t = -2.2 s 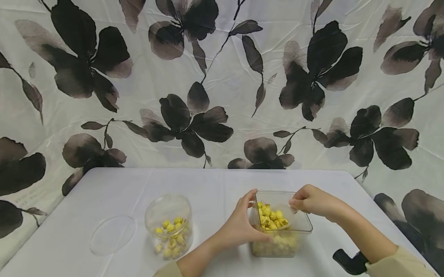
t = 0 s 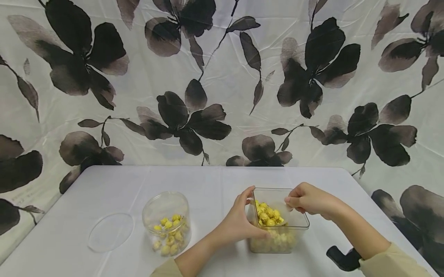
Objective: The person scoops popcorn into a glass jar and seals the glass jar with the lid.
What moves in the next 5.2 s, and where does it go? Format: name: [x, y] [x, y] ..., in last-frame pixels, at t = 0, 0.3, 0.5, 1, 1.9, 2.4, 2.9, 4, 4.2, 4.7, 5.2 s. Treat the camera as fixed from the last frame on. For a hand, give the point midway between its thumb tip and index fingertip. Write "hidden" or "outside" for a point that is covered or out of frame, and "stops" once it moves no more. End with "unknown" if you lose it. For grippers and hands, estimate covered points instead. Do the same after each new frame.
right hand: [280, 204] [287, 198] [285, 197] [284, 201] [284, 209] [287, 209] [283, 209] [289, 208] [289, 206] [287, 204] [285, 202]

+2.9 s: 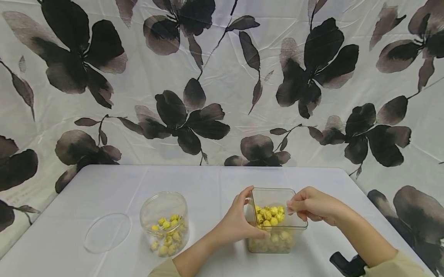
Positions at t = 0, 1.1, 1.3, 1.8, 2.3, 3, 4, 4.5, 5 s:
translucent plastic scoop: [274, 215] [275, 213] [275, 211] [274, 210] [272, 207] [274, 206] [278, 209] stops
right hand: [281, 209] [287, 207] [287, 206] [286, 204] [284, 201] [287, 200] [293, 204] stops

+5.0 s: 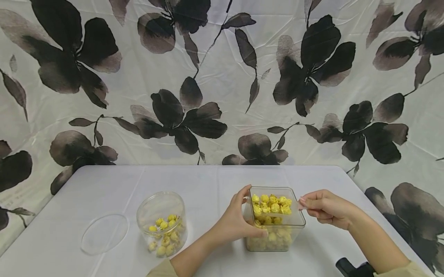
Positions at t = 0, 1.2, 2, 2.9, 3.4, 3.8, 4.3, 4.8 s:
translucent plastic scoop: [275, 208] [277, 206] [279, 200] [278, 198] [276, 196] [272, 193] [261, 189] [250, 187]
left hand: [252, 204] [252, 205] [252, 204] [251, 204] [244, 205] [236, 199] [222, 202] [179, 200]
right hand: [291, 204] [295, 204] [295, 200] [295, 198] [293, 195] [289, 192] [278, 188] [268, 186]

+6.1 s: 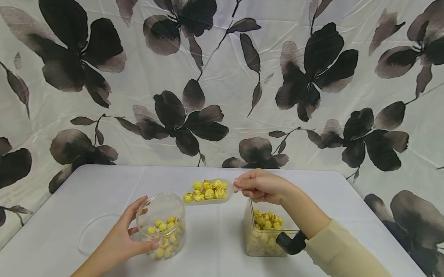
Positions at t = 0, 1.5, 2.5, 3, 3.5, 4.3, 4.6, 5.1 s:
translucent plastic scoop: [210, 192] [175, 201] [185, 191] [197, 183] [211, 182] [237, 176] [247, 175] [267, 175]
left hand: [148, 213] [150, 214] [149, 215] [149, 214] [147, 214] [144, 206] [147, 202] [168, 197]
right hand: [228, 186] [188, 189] [201, 183] [215, 176] [227, 175] [253, 171] [264, 171] [283, 173]

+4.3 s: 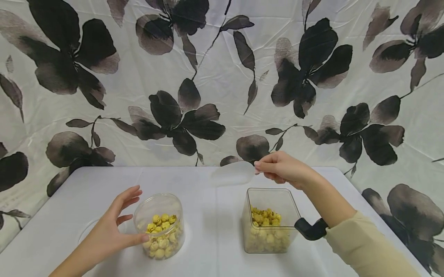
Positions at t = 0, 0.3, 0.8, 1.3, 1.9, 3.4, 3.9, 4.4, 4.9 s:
translucent plastic scoop: [233, 175] [243, 173] [263, 173] [279, 178] [285, 189] [272, 209] [273, 209] stops
left hand: [141, 207] [143, 202] [164, 197] [195, 202] [229, 210] [250, 207] stops
right hand: [249, 169] [260, 169] [279, 171] [293, 175] [295, 180] [273, 200] stops

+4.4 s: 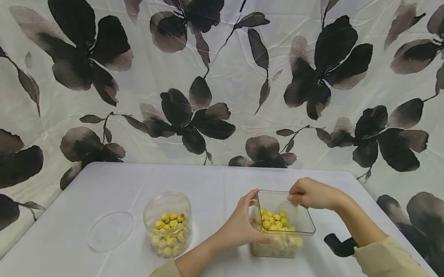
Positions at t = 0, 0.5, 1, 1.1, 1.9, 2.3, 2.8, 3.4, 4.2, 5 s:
right hand: [286, 201] [285, 203] [290, 204] [290, 203] [291, 206] [291, 208] [291, 207] [291, 209] [291, 208] [290, 212]

